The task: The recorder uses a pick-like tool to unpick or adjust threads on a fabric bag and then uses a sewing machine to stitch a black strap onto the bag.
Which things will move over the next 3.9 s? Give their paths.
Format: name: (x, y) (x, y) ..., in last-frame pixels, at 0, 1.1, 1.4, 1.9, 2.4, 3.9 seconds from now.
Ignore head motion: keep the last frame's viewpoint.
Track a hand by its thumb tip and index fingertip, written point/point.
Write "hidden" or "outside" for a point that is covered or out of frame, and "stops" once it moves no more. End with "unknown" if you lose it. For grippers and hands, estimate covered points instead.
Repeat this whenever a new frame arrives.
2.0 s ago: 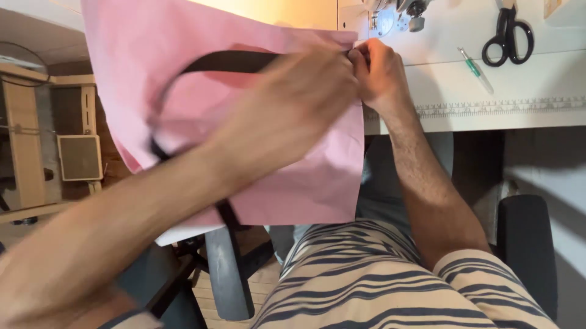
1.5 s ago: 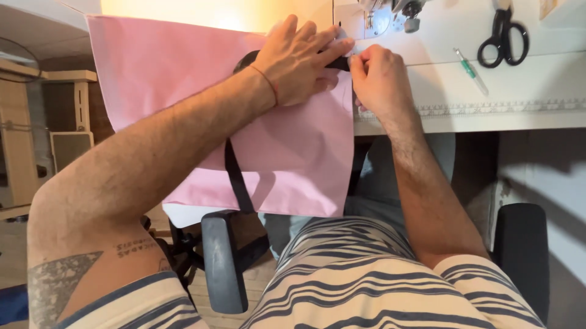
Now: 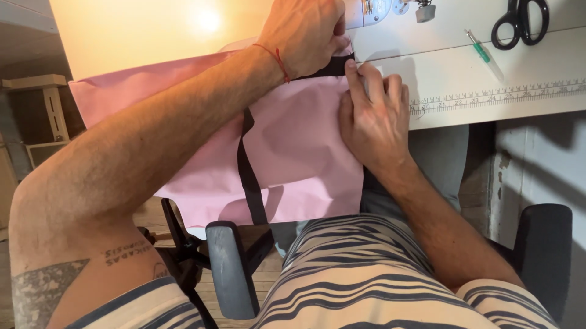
pink fabric bag: (233, 137) (245, 139) (246, 137) (245, 145) (260, 150) (239, 127)
black strap: (244, 137) (278, 132) (294, 133) (297, 139) (322, 153) (319, 137)
left hand: (347, 43)/(336, 36) (347, 58)/(335, 38) (339, 52)/(337, 33) (321, 67)/(314, 21) (211, 206)/(187, 195) (334, 64)/(331, 42)
right hand: (348, 98)/(351, 63) (347, 104)/(350, 68) (347, 103)/(360, 77) (351, 103)/(362, 55) (346, 108)/(352, 67) (341, 86)/(347, 52)

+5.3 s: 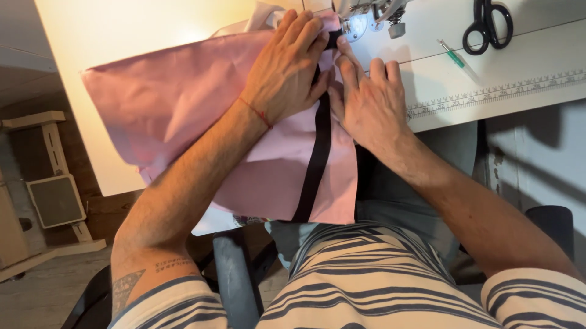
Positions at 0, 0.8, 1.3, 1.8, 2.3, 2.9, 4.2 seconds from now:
left hand: (328, 74)/(323, 36) (322, 85)/(318, 35) (322, 83)/(320, 36) (321, 84)/(319, 48) (324, 77)/(319, 43) (328, 82)/(319, 41) (328, 90)/(320, 36)
right hand: (334, 91)/(344, 57) (331, 96)/(343, 59) (333, 95)/(345, 61) (337, 96)/(347, 61) (333, 99)/(345, 63) (335, 99)/(346, 69) (340, 101)/(346, 69)

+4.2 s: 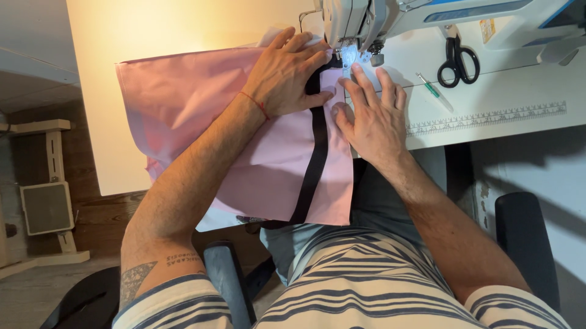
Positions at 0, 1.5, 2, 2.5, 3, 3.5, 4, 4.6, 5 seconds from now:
right hand: (340, 107)/(345, 80) (487, 112)/(535, 67) (484, 114)/(536, 67) (485, 120)/(547, 77) (483, 121)/(548, 81) (494, 112)/(531, 74) (491, 108)/(530, 70) (492, 118)/(546, 79) (490, 120)/(544, 81)

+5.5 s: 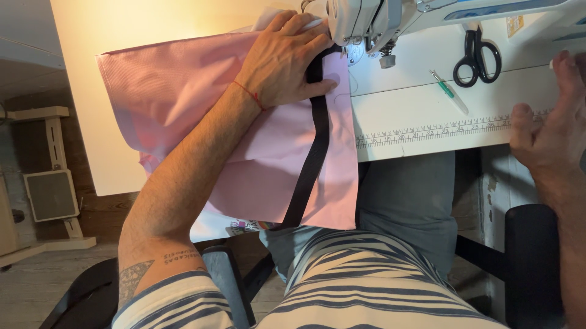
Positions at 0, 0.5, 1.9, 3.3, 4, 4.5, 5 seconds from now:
black strap: (321, 128) (321, 129) (324, 127) (322, 134) (322, 133) (324, 135) (313, 138)
left hand: (332, 83)/(329, 38) (333, 85)/(328, 41) (334, 82)/(329, 35) (332, 89)/(328, 43) (336, 87)/(334, 41) (334, 93)/(334, 48) (327, 95)/(322, 54)
right hand: (513, 106)/(558, 64) (515, 101)/(559, 60) (520, 111)/(567, 67) (519, 109)/(577, 65) (550, 106)/outside unknown

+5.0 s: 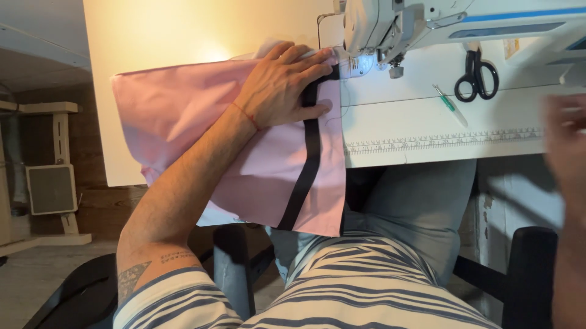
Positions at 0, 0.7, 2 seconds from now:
pink fabric bag: (240, 142) (224, 140) (219, 137)
black strap: (312, 148) (290, 146) (284, 140)
black-handled scissors: (475, 70) (507, 62) (323, 117)
left hand: (328, 107)/(325, 67) (303, 109)/(294, 68) (291, 92)/(288, 70)
right hand: (535, 118)/(552, 114) (502, 85)/(520, 72) (326, 133)/(333, 161)

